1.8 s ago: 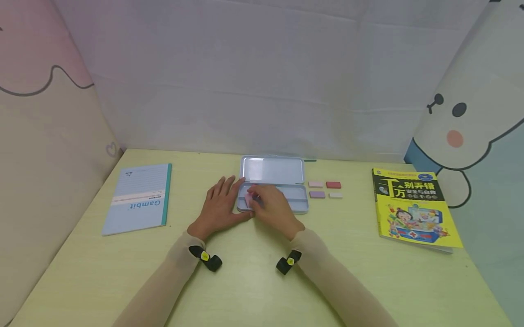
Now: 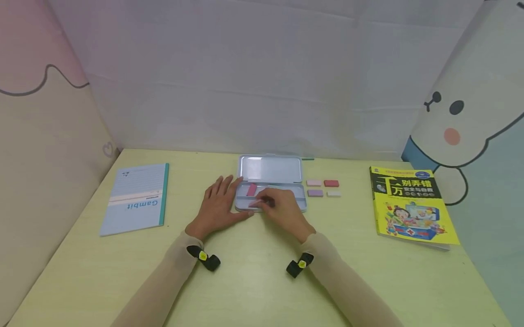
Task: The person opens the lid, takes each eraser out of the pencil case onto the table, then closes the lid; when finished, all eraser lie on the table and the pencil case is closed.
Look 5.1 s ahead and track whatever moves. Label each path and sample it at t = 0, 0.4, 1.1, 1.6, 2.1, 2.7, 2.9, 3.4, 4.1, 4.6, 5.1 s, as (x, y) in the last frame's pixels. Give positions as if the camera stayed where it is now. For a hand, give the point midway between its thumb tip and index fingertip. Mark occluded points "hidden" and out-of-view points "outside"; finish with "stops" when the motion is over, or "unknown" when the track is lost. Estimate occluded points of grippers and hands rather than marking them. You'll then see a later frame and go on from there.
pale pink eraser: (255, 204) (265, 201) (293, 200) (306, 203) (313, 201) (315, 203) stops
right hand: (254, 202) (264, 201) (296, 198) (310, 199) (317, 198) (319, 198) (318, 198) (319, 199) (314, 195) (296, 194) (282, 200)

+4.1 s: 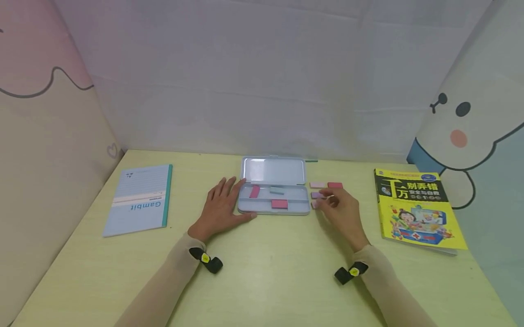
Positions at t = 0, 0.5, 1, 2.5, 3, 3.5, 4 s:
bright pink eraser: (280, 204) (280, 204) (280, 204) (278, 206) (278, 206) (278, 205) (291, 193)
right hand: (317, 197) (300, 196) (285, 202) (280, 206) (279, 205) (280, 204) (293, 190)

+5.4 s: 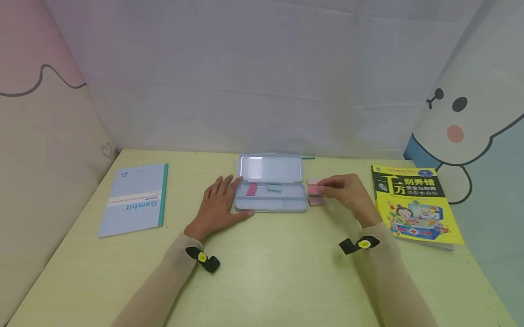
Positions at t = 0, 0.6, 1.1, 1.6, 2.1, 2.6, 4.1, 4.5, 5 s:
bright pink eraser: (314, 190) (330, 196) (336, 201) stops
right hand: (316, 187) (332, 191) (337, 198) (337, 198) (338, 198) (331, 184) (283, 186) (279, 188) (278, 188)

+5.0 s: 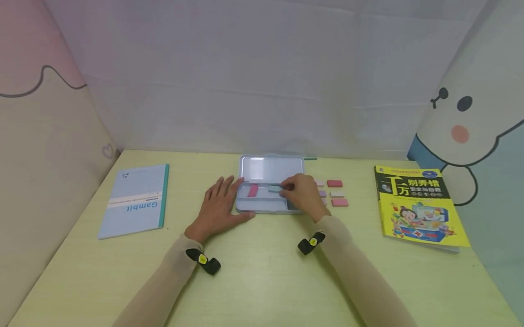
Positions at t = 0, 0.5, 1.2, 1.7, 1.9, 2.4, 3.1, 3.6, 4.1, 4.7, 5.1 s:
light blue eraser: (275, 190) (275, 191) (276, 190) (286, 191) (292, 192) (304, 196) (316, 205) (320, 214) stops
right hand: (279, 189) (280, 193) (280, 190) (291, 189) (297, 189) (310, 193) (321, 202) (325, 209) (326, 210) (325, 208) (313, 196)

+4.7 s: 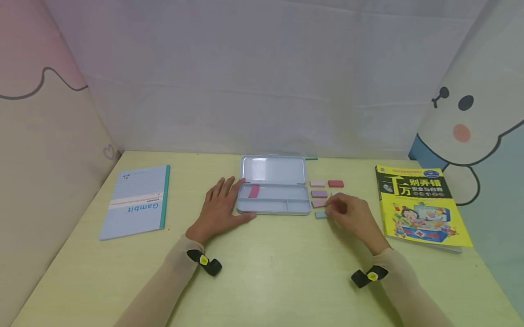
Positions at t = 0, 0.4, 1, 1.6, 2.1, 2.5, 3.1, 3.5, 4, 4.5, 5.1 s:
dark pink eraser: (254, 192) (254, 192) (254, 192) (254, 192) (254, 192) (254, 192) (255, 191) (254, 187) (261, 180) (281, 186) (301, 189)
right hand: (326, 208) (314, 197) (286, 189) (264, 186) (254, 189) (251, 193) (253, 193) (254, 186) (260, 182) (278, 187) (300, 190)

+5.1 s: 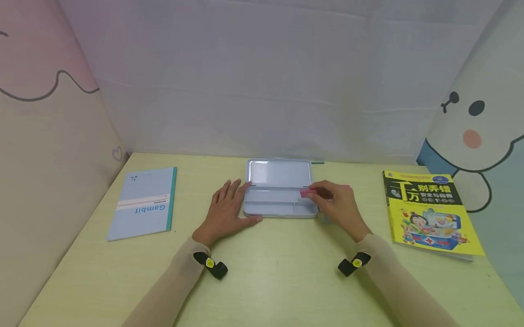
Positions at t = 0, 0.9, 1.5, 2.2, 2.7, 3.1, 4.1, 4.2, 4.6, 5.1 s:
dark pink eraser: (308, 193) (347, 209) (348, 218) (349, 219) (349, 219) (349, 218) (349, 218) (349, 218) (349, 218) hidden
right hand: (306, 193) (348, 206) (350, 214) (352, 216) (352, 215) (355, 202) (328, 165) (324, 164) (310, 163) (306, 161)

